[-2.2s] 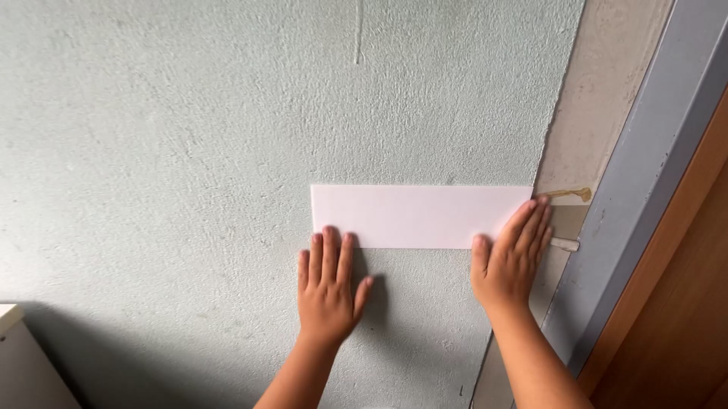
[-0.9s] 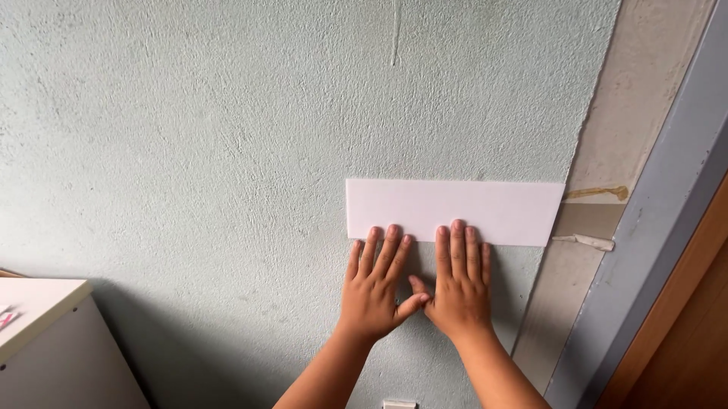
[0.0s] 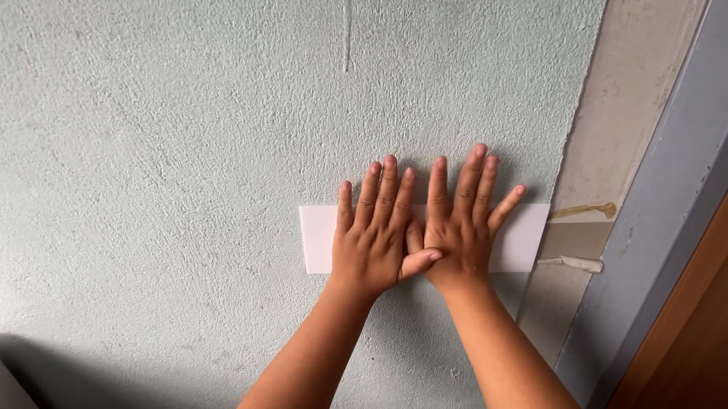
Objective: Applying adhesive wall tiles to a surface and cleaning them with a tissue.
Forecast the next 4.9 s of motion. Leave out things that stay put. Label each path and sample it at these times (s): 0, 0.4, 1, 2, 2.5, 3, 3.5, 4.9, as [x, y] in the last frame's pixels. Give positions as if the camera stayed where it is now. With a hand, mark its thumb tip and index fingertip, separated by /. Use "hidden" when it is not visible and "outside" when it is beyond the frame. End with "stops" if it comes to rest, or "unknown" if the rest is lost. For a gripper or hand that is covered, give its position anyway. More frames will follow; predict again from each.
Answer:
small white adhesive tile with silver back: hidden hidden hidden outside outside outside outside [350, 382]
left hand: [443, 256]/[408, 174] [441, 258]/[398, 182] [435, 298]/[396, 231] [101, 322]/[64, 292] outside outside outside [327, 361]/[381, 350]
right hand: [410, 202]/[439, 157] [404, 212]/[463, 166] [400, 258]/[448, 211] [224, 252]/[225, 188] [224, 242]/[229, 190] [224, 246]/[227, 194] [225, 258]/[233, 193] outside

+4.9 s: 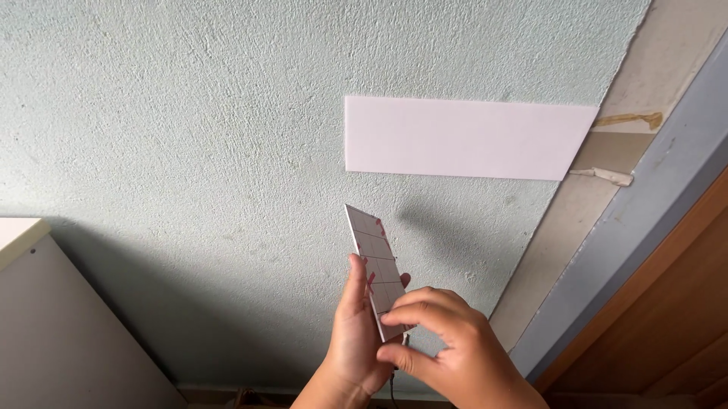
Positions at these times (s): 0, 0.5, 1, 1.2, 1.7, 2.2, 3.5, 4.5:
small white adhesive tile with silver back: [377, 268] [377, 270] [374, 273] [370, 273] [365, 272] [355, 275] [360, 281] [363, 279]
left hand: [349, 262]/[400, 259] [354, 263]/[399, 253] [351, 264]/[386, 253] [350, 262]/[377, 253] [346, 263]/[382, 249] [346, 261]/[338, 237] [351, 262]/[347, 239] [354, 261]/[357, 240]
right hand: [380, 362]/[390, 326] [391, 341]/[391, 326] [391, 339]/[387, 324] [384, 350]/[385, 324] [392, 338]/[385, 329] [395, 339]/[389, 327] stops

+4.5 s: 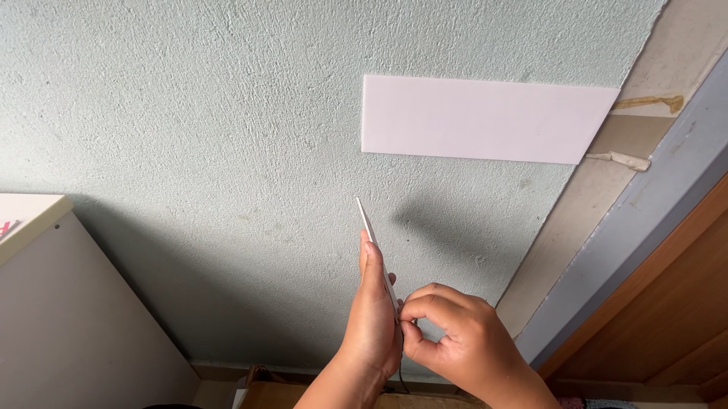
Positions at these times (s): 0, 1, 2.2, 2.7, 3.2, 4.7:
small white adhesive tile with silver back: [380, 264] [380, 265] [394, 262] [391, 263] [391, 262] [396, 269]
left hand: [368, 248]/[369, 229] [371, 251]/[370, 229] [370, 253]/[406, 260] [364, 253]/[408, 254] stops
right hand: [412, 327]/[410, 322] [410, 328]/[409, 325] [412, 332]/[415, 327] [398, 338]/[401, 321] [400, 334]/[401, 321] [410, 319]/[412, 319]

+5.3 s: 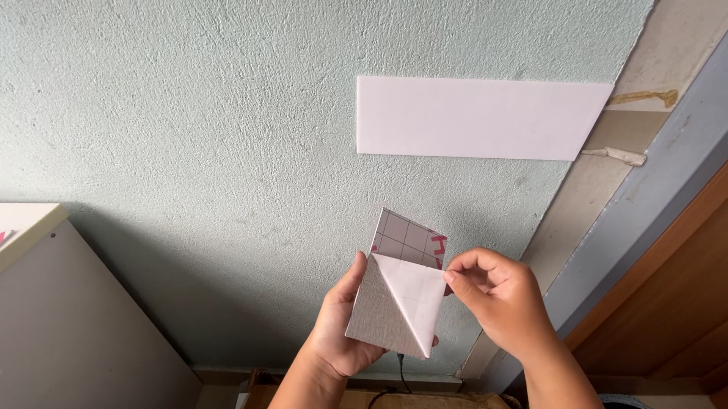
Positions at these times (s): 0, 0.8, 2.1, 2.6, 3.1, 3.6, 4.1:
small white adhesive tile with silver back: [395, 286] [384, 279] [376, 323] [369, 308] [361, 294] [329, 287] [341, 292]
grid-printed backing paper: [409, 273] [393, 262] [461, 266] [451, 259] [420, 264] [322, 213] [316, 218]
left hand: [354, 255]/[396, 260] [344, 254]/[398, 253] [329, 273]/[407, 283] [321, 276]/[407, 281] [316, 282]/[393, 273] [348, 333]/[324, 240] [385, 355]/[321, 244]
right hand: [447, 281]/[445, 279] [419, 340]/[424, 330] [519, 248]/[514, 248] [485, 265]/[476, 261] [458, 265]/[459, 260] [423, 317]/[396, 262] [393, 368]/[428, 238]

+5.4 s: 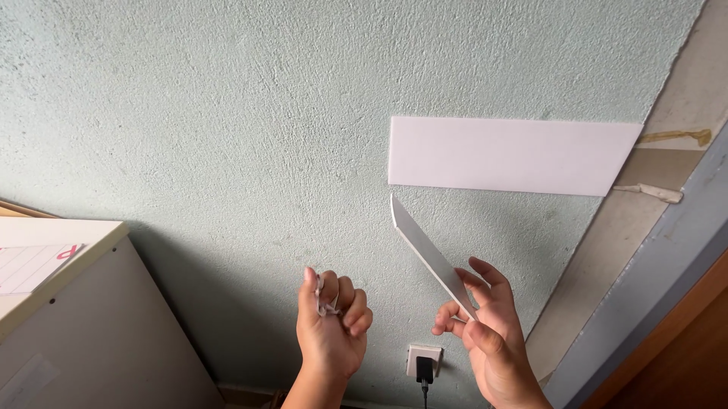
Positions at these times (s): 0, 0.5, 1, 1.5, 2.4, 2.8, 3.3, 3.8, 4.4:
small white adhesive tile with silver back: [432, 259] [441, 252] [450, 249] [453, 247] [453, 246] [453, 244] [454, 243] [454, 246] [370, 260]
grid-printed backing paper: [328, 302] [334, 302] [340, 302] [347, 281] [360, 284] [361, 282] [362, 281] hidden hidden
left hand: [305, 271]/[324, 309] [282, 275]/[324, 301] [326, 267]/[323, 249] [351, 284]/[328, 266] [354, 271]/[356, 238] [303, 266]/[348, 251] [366, 291]/[353, 263] [331, 268]/[350, 299] outside
right hand: [468, 324]/[462, 261] [478, 318]/[484, 254] [481, 313]/[482, 256] [484, 308]/[484, 256] [483, 308]/[484, 257] [483, 307]/[483, 254] [484, 306]/[485, 256] [487, 308]/[487, 256] [408, 328]/[419, 254]

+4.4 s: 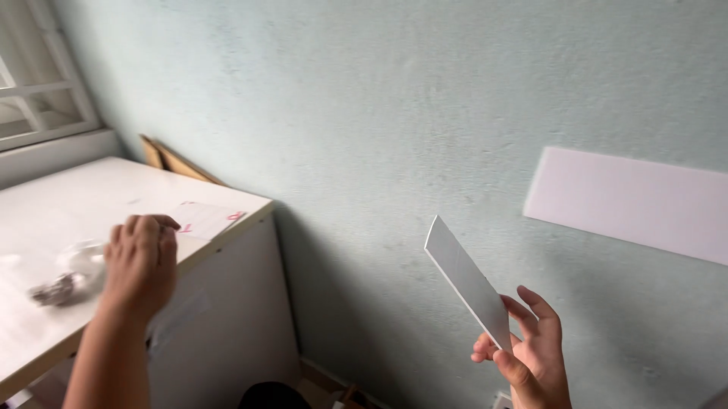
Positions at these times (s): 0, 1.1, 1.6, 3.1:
small white adhesive tile with silver back: [469, 282] [448, 293] [574, 347] [648, 303]
left hand: [165, 230]/[172, 233] [192, 252]/[159, 191] [512, 321]/[515, 261] [561, 332]/[525, 225]
right hand: [497, 358]/[520, 291] [479, 369]/[512, 289] outside/[599, 346] [689, 391]/outside

